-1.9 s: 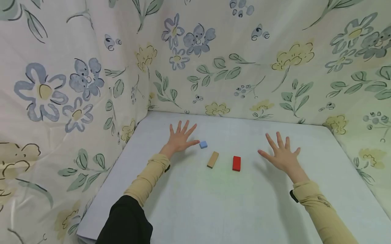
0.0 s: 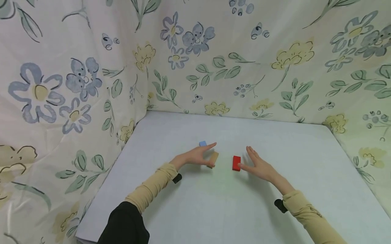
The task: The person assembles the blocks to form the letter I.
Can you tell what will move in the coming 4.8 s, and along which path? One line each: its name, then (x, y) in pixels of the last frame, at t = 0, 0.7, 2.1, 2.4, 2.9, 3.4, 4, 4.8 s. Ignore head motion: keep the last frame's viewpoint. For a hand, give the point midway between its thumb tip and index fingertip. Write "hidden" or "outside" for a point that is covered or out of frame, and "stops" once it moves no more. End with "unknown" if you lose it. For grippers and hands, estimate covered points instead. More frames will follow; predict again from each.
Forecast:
red rectangular block: (236, 163) (236, 163) (236, 162) (236, 162) (237, 161) (237, 157) (236, 153) (233, 153)
right hand: (244, 157) (238, 162) (238, 164) (238, 164) (239, 163) (239, 158) (239, 154) (236, 154)

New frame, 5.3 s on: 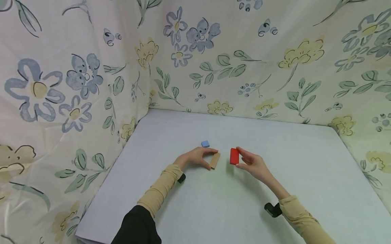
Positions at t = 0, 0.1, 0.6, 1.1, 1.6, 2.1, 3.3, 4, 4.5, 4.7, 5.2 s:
red rectangular block: (235, 156) (234, 157) (233, 159) (233, 161) (232, 163) (231, 165) (230, 169) stops
right hand: (237, 157) (236, 157) (235, 160) (235, 161) (234, 164) (233, 167) (232, 170) stops

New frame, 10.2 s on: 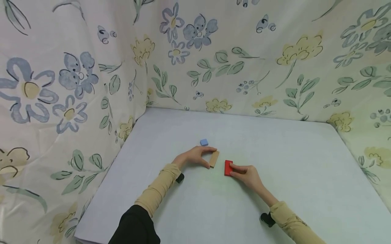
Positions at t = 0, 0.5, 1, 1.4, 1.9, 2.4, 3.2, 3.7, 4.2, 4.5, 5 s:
tan wooden rectangular block: (214, 159) (214, 159) (215, 159) (214, 159) (214, 159) (215, 154) (219, 146) (224, 143) (228, 142) (230, 142) (231, 141)

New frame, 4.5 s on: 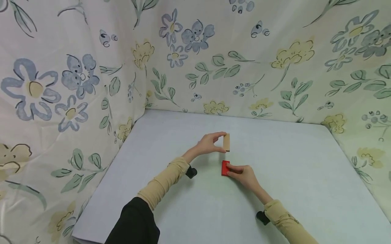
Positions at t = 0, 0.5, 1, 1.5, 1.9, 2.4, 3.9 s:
tan wooden rectangular block: (227, 142) (228, 141) (229, 144) (229, 146) (229, 148) (228, 149) (226, 152)
left hand: (226, 143) (228, 142) (230, 144) (230, 146) (230, 149) (229, 150) (227, 153)

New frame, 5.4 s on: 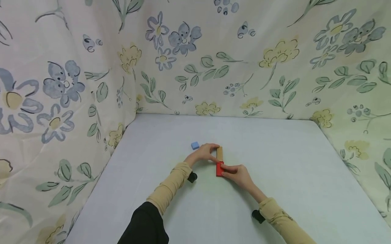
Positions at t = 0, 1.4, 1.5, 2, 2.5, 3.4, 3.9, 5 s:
right hand: (221, 171) (221, 170) (221, 171) (222, 171) (222, 170) (222, 169) (222, 162) (219, 162)

